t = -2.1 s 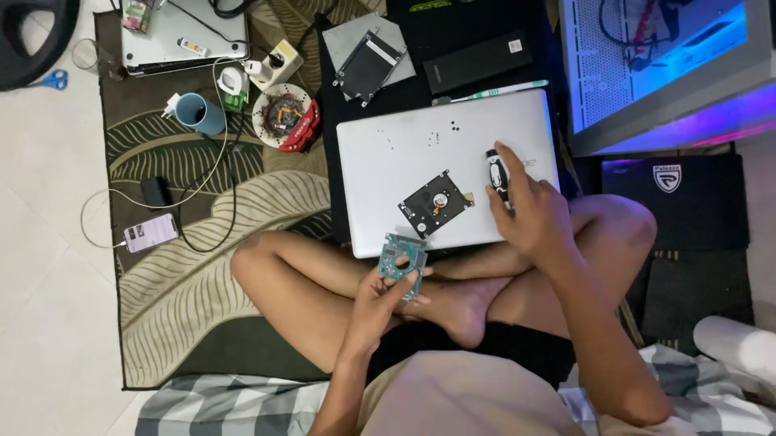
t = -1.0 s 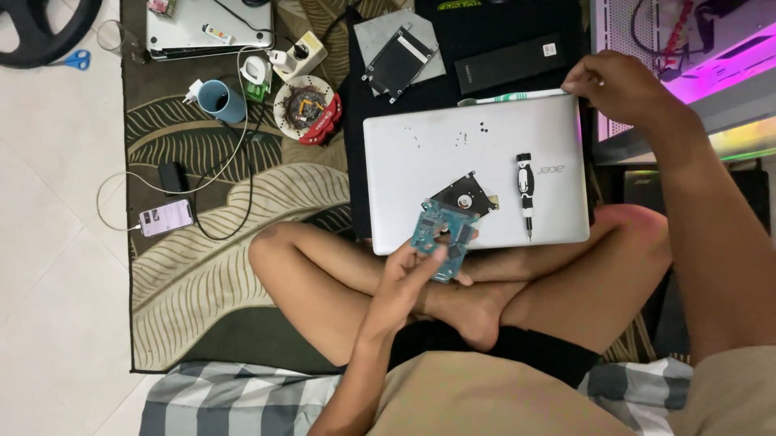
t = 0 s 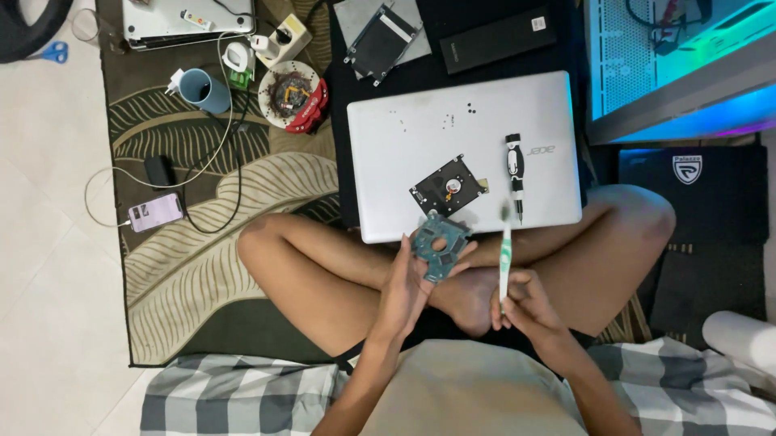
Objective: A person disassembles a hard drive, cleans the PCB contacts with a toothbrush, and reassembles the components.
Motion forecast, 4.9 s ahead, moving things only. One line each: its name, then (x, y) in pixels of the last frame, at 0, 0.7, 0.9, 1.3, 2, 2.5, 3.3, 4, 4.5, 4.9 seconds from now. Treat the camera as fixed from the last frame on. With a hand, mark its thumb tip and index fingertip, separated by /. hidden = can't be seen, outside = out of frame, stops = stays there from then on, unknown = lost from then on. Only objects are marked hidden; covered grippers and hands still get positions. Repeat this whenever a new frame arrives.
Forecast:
teal circuit board: (439, 245) (443, 231) (433, 230) (393, 225) (387, 220) (387, 220) (389, 218) (391, 228) (419, 235) (413, 242)
green and white toothbrush: (506, 256) (492, 240) (493, 243) (542, 227) (464, 161) (466, 161) (569, 72) (470, 231) (460, 254) (455, 250)
black cut-out foam gasket: hidden hidden hidden hidden (450, 185) (451, 185) (507, 114) (538, 115) stops
left hand: (410, 233)/(442, 215) (409, 220)/(437, 196) (401, 224)/(422, 198) (374, 223)/(381, 199) (368, 216)/(382, 196) (369, 215)/(383, 197) (372, 215)/(390, 198) (364, 222)/(385, 200) (392, 232)/(410, 200) (387, 240)/(403, 206)
right hand: (507, 300)/(504, 284) (527, 267)/(518, 244) (518, 274)/(507, 259) (535, 250)/(520, 241) (458, 198)/(484, 190) (457, 197)/(485, 192) (526, 128)/(563, 128) (469, 186)/(553, 243) (496, 284)/(475, 263) (483, 272)/(471, 264)

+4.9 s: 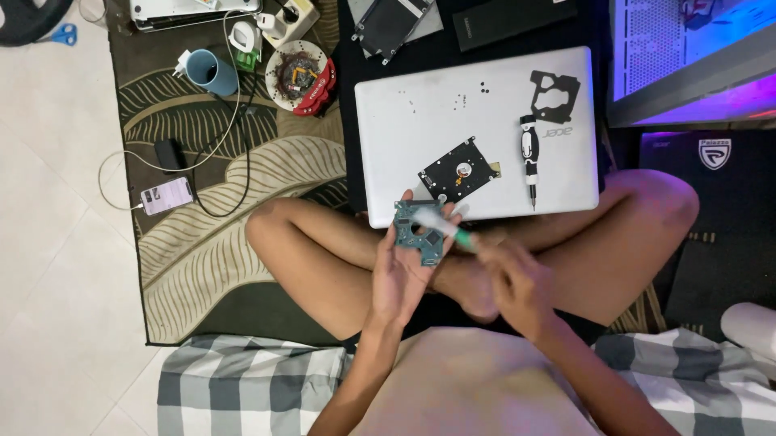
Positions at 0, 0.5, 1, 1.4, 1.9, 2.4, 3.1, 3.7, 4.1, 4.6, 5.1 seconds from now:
teal circuit board: (418, 229) (391, 217) (407, 224) (412, 220) (415, 219) (403, 234) (408, 211) (386, 205) (402, 217) (408, 215) (415, 230)
green and white toothbrush: (462, 237) (453, 246) (459, 227) (440, 233) (453, 218) (482, 232) (462, 228) (449, 257) (469, 229) (437, 252) (464, 232)
left hand: (391, 227)/(409, 192) (358, 215)/(374, 183) (376, 218)/(391, 185) (373, 218)/(398, 178) (383, 207)/(411, 179) (382, 220)/(404, 227) (371, 205)/(387, 173) (353, 202)/(363, 172) (373, 202)/(391, 179) (375, 202)/(403, 171) (411, 221)/(392, 178)
right hand: (490, 261)/(478, 252) (491, 266)/(469, 252) (476, 249)/(467, 234) (466, 255)/(452, 247) (478, 237)/(465, 230) (494, 245)/(489, 232) (497, 254)/(477, 236) (474, 269)/(461, 262) (507, 241)/(486, 229) (480, 264)/(448, 252) (489, 255)/(474, 239)

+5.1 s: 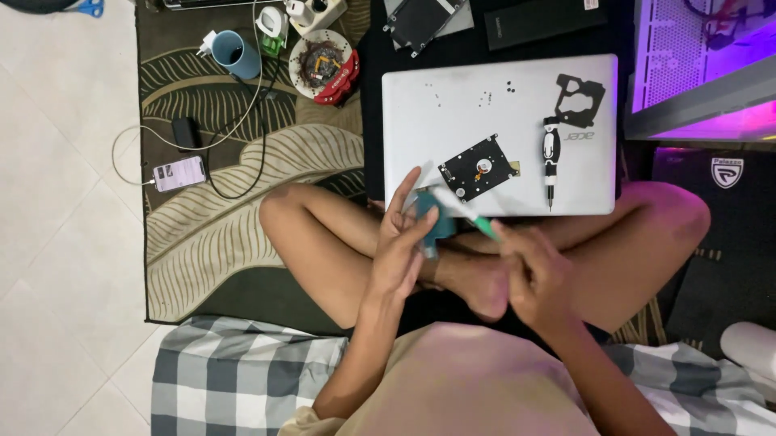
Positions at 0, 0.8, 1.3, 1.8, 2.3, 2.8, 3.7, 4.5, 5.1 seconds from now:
teal circuit board: (433, 222) (430, 218) (417, 198) (413, 199) (444, 216) (433, 220) (430, 195) (386, 232) (408, 201)
black hard drive: (477, 168) (477, 168) (477, 168) (477, 168) (477, 168) (477, 168) (477, 168) (473, 174) (508, 208)
green and white toothbrush: (483, 225) (459, 227) (449, 247) (475, 249) (499, 214) (493, 225) (458, 239) (460, 193) (524, 205)
left hand: (430, 211)/(413, 169) (377, 202)/(432, 170) (367, 181)/(414, 152) (363, 176)/(410, 148) (398, 182)/(454, 161) (411, 196)/(426, 182) (388, 194)/(404, 155) (390, 226)/(373, 206) (404, 210)/(389, 177)
right hand: (505, 250)/(492, 233) (489, 254)/(475, 238) (480, 285)/(469, 254) (498, 272)/(484, 259) (529, 236)/(510, 223) (521, 248)/(504, 233) (487, 265)/(469, 251) (464, 208)/(484, 193) (484, 240)/(513, 196)

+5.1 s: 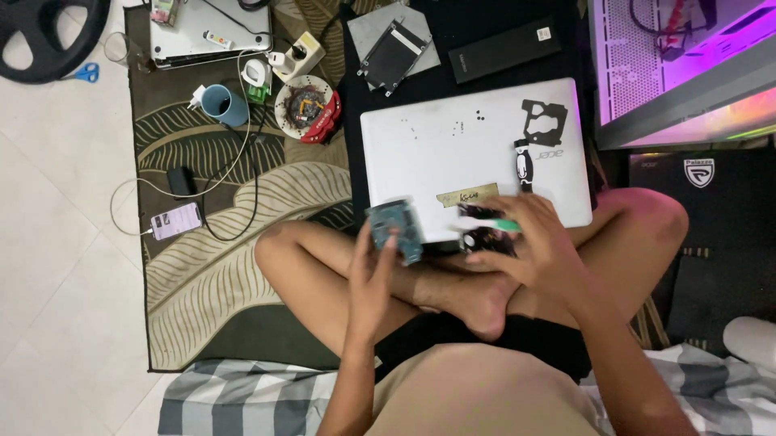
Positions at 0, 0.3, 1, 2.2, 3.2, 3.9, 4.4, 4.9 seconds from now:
teal circuit board: (394, 231) (447, 202) stops
black hard drive: (487, 230) (517, 259) (461, 247) (449, 230) (411, 212) (412, 214) (432, 227) (427, 242)
green and white toothbrush: (503, 225) (545, 257) (456, 257) (457, 268) (458, 267) (467, 264) (482, 244) (500, 243)
left hand: (391, 240)/(374, 209) (438, 213)/(423, 183) (412, 220)/(467, 219) (400, 224)/(458, 203) (354, 216)/(396, 172) (355, 215)/(397, 174) (380, 222)/(426, 182) (389, 212)/(421, 211)
right hand: (470, 261)/(492, 218) (500, 290)/(545, 272) (443, 281)/(479, 253) (472, 288)/(480, 292) (479, 288)/(472, 284) (484, 292)/(479, 286) (498, 267)/(494, 264) (513, 254)/(509, 246)

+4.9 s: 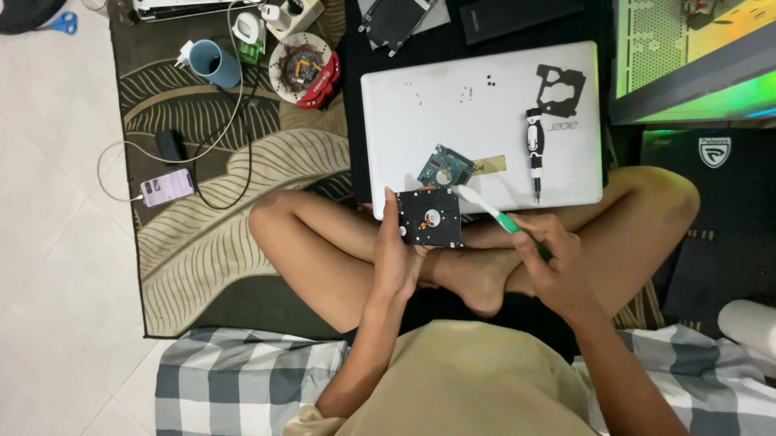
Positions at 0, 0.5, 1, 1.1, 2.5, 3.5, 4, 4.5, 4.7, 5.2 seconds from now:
black hard drive: (428, 218) (416, 213) (389, 233) (377, 235) (362, 232) (356, 221) (452, 216) (461, 211) (462, 204) (463, 203)
green and white toothbrush: (504, 222) (536, 240) (749, 279) (729, 285) (725, 284) (747, 271) (489, 240) (493, 236) (478, 249) (466, 241)
left hand: (389, 185)/(422, 185) (376, 186)/(406, 184) (347, 208)/(393, 204) (337, 213)/(377, 207) (330, 215)/(361, 203) (338, 228)/(346, 202) (401, 210)/(436, 186) (412, 216)/(461, 184) (420, 223)/(463, 186) (402, 198)/(454, 173)
right hand: (518, 234)/(514, 225) (544, 246)/(541, 234) (699, 268)/(732, 283) (677, 273)/(712, 287) (665, 283)/(706, 287) (727, 280)/(718, 281) (505, 259)/(500, 235) (502, 254)/(506, 234) (483, 264)/(483, 247) (483, 259)/(477, 242)

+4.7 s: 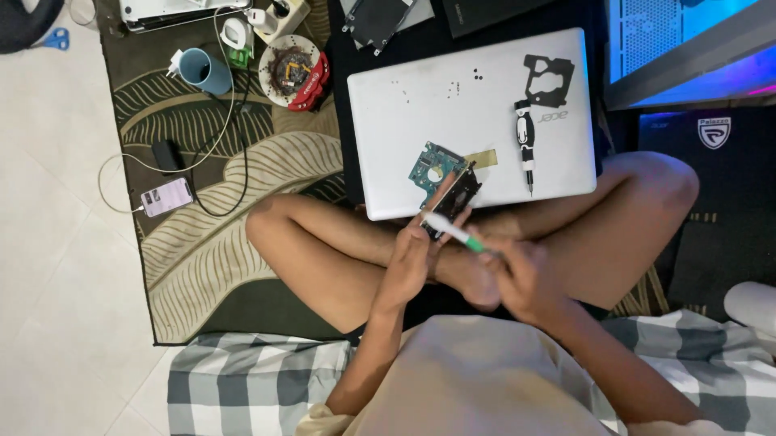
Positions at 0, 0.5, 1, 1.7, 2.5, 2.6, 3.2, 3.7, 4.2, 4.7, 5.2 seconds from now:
black hard drive: (450, 201) (453, 199) (440, 190) (432, 193) (429, 230) (419, 227) (454, 213) (436, 204) (437, 207) (430, 206) (423, 210)
green and white toothbrush: (473, 243) (460, 236) (472, 220) (487, 235) (504, 224) (495, 254) (454, 252) (544, 200) (477, 228) (527, 191) (487, 227)
left hand: (407, 223)/(451, 182) (390, 197)/(443, 169) (364, 199)/(423, 157) (390, 193)/(408, 163) (420, 202)/(426, 204) (412, 204)/(419, 203) (404, 206)/(443, 177) (439, 219)/(413, 186) (449, 209)/(446, 196) (443, 205)/(438, 184) (441, 210)/(427, 204)
right hand: (478, 258)/(478, 241) (477, 253)/(470, 237) (487, 244)/(485, 232) (501, 240)/(498, 222) (515, 235)/(508, 218) (499, 252)/(491, 239) (480, 267)/(459, 246) (552, 214)/(546, 182) (500, 246)/(486, 239) (534, 202)/(528, 179) (493, 239)/(487, 220)

